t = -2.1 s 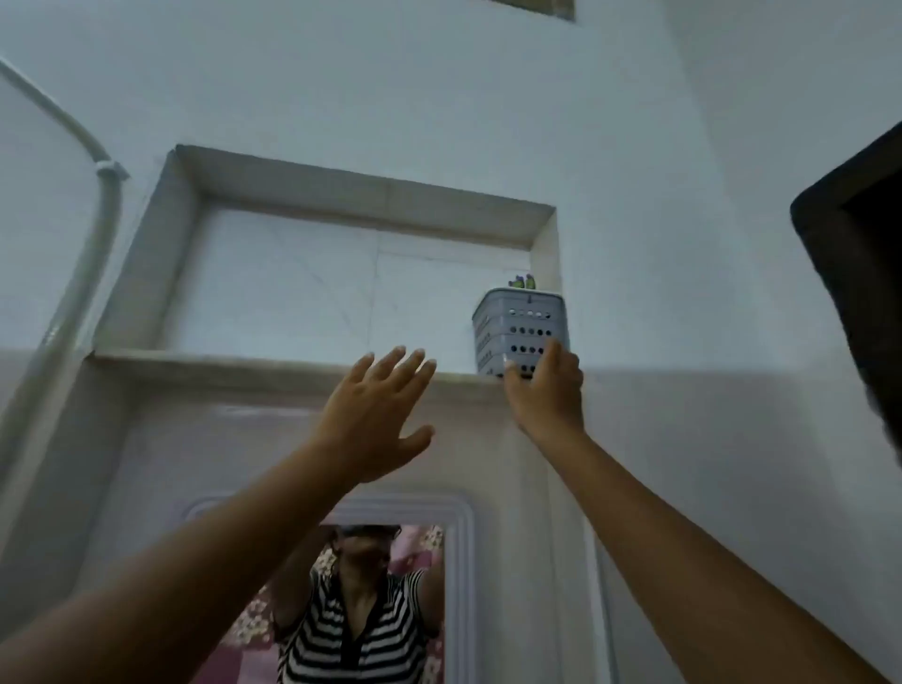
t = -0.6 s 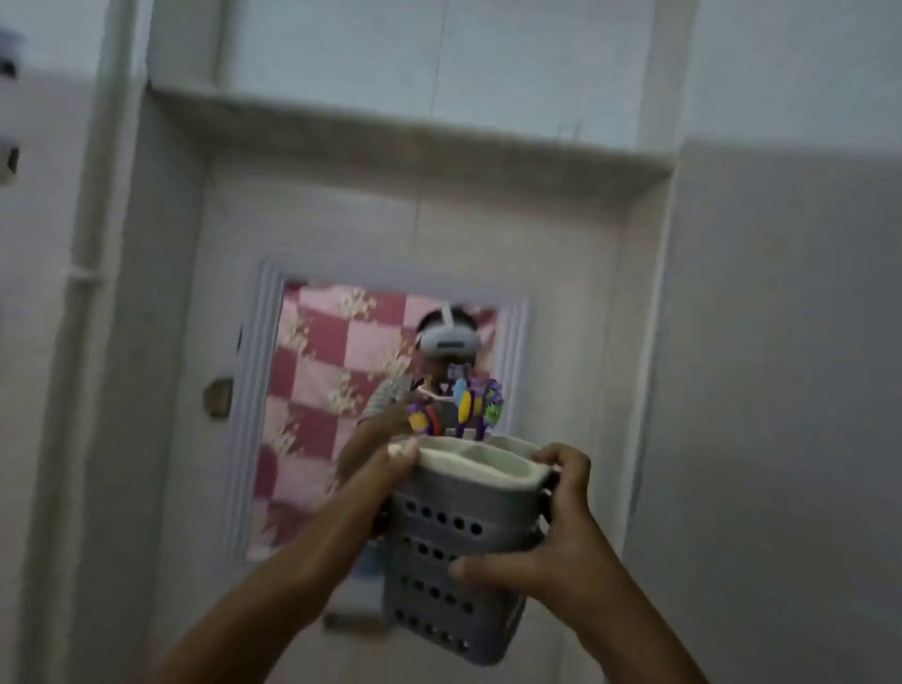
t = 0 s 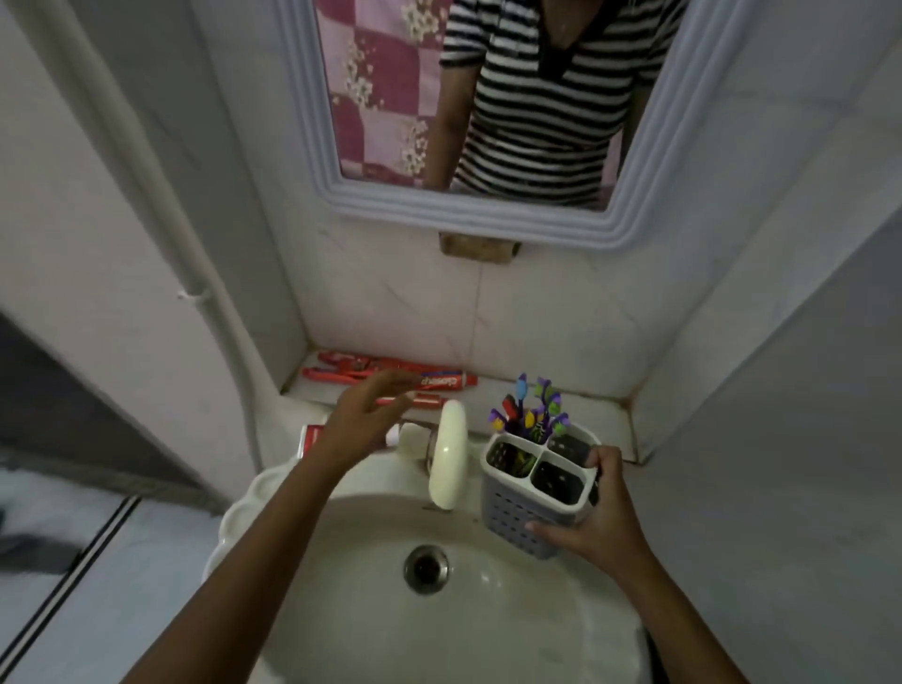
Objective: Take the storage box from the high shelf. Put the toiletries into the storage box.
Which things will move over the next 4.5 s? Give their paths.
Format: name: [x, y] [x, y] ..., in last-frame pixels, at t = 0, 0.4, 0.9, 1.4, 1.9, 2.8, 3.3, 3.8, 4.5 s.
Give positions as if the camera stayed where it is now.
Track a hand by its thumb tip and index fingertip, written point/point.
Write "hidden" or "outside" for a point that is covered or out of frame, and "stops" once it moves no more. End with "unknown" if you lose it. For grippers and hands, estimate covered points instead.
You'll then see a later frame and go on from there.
gray perforated storage box: [536, 487] [532, 471] [529, 466] [524, 471] [519, 474] [520, 465] [526, 466] [522, 472] [519, 472]
purple and red tube with white cap: [345, 440] [365, 434] [416, 313] [571, 420] [571, 445] [557, 450] stops
large red Closeup toothpaste tube: [428, 378] [428, 378] [428, 378] [428, 378] [428, 378] [429, 376] [508, 322] [543, 349] [572, 423]
left hand: [411, 399]/[418, 383] [364, 447]/[366, 426] [412, 341]/[410, 300] [561, 386]/[579, 399] [575, 406]/[576, 412] [441, 385]/[449, 366] [513, 341]/[516, 308] [546, 388]/[588, 379] [580, 419]/[591, 420]
right hand: [532, 528]/[584, 469] [531, 530]/[586, 427] [529, 527]/[577, 427] [529, 524]/[571, 435] [526, 522]/[567, 434] [519, 520]/[561, 426] [525, 525]/[567, 432] stops

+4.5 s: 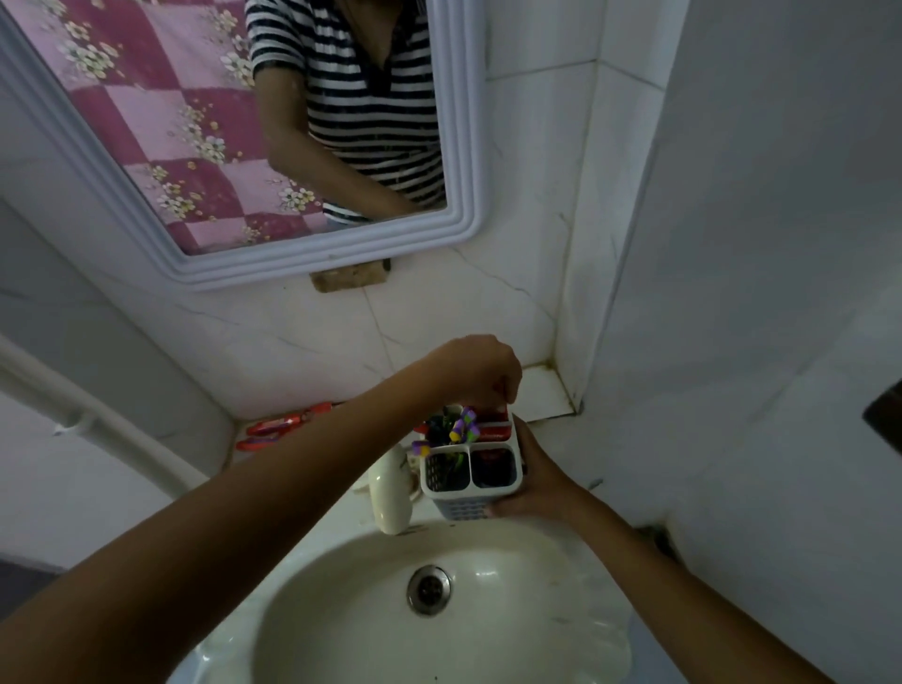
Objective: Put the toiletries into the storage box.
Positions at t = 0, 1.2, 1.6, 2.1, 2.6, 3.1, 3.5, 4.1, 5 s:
large red Closeup toothpaste tube: [493, 405] [487, 407] [485, 406] [471, 407] [486, 408] stops
small red toothpaste tube: hidden [352, 381] [396, 413] [441, 477] [448, 465] stops
small red toothpaste tube: [258, 443] [258, 443] [258, 443] [258, 443] [290, 444] [315, 371] [415, 451] [433, 469] [434, 472]
small red toothpaste tube: hidden [293, 427] [293, 427] [293, 427] [293, 427] [293, 427] [293, 427] [323, 435] [393, 426]
left hand: [498, 399]/[509, 396] [350, 393]/[345, 390] [412, 397]/[412, 379] [371, 399]/[372, 391] [301, 439]/[302, 430] [311, 359]/[310, 350] [431, 429]/[430, 418] [319, 447]/[333, 423] [422, 418]/[417, 397]
right hand: [489, 511]/[502, 415] [490, 510]/[498, 413] [488, 513]/[498, 416] [468, 509]/[482, 416] [481, 511]/[498, 419] [485, 511]/[499, 416] [490, 515]/[501, 416] [485, 512]/[493, 413] [487, 513]/[499, 418]

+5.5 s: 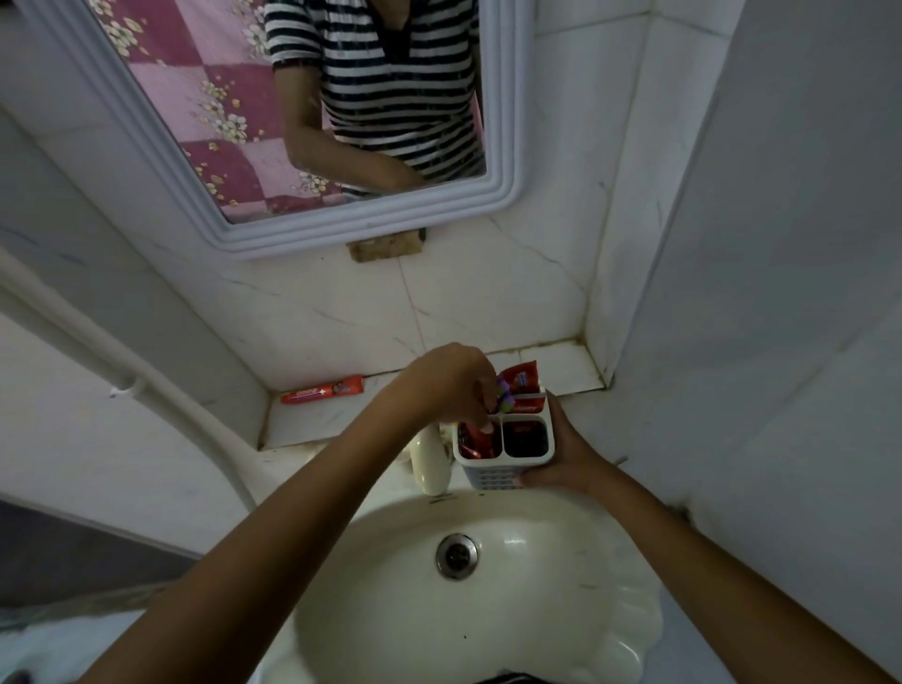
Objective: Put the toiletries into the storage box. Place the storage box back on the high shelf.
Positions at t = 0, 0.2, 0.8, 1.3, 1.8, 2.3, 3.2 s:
gray perforated storage box: [505, 437] [503, 438] [505, 437] [505, 438] [504, 445] [528, 369] hidden
purple and red tube with white cap: [528, 405] [528, 406] [532, 409] [531, 408] [546, 370] [568, 311] hidden
large red Closeup toothpaste tube: [520, 378] [521, 379] [524, 382] [522, 383] [528, 378] [568, 274] hidden
small red toothpaste tube: [479, 427] [476, 432] [474, 432] [473, 433] [481, 404] [495, 352] hidden
small red toothpaste tube: [324, 389] [324, 389] [334, 393] [391, 296] [538, 409] [596, 411] hidden
left hand: [487, 422]/[489, 401] [445, 377]/[444, 369] [332, 400]/[336, 387] [412, 312]/[401, 296] [526, 424]/[524, 399] [470, 316]/[479, 316] unknown
right hand: [516, 483]/[532, 388] [521, 483]/[531, 391] [515, 482]/[531, 389] [523, 482]/[531, 390] [513, 476]/[528, 386] [532, 411]/[573, 309] unknown

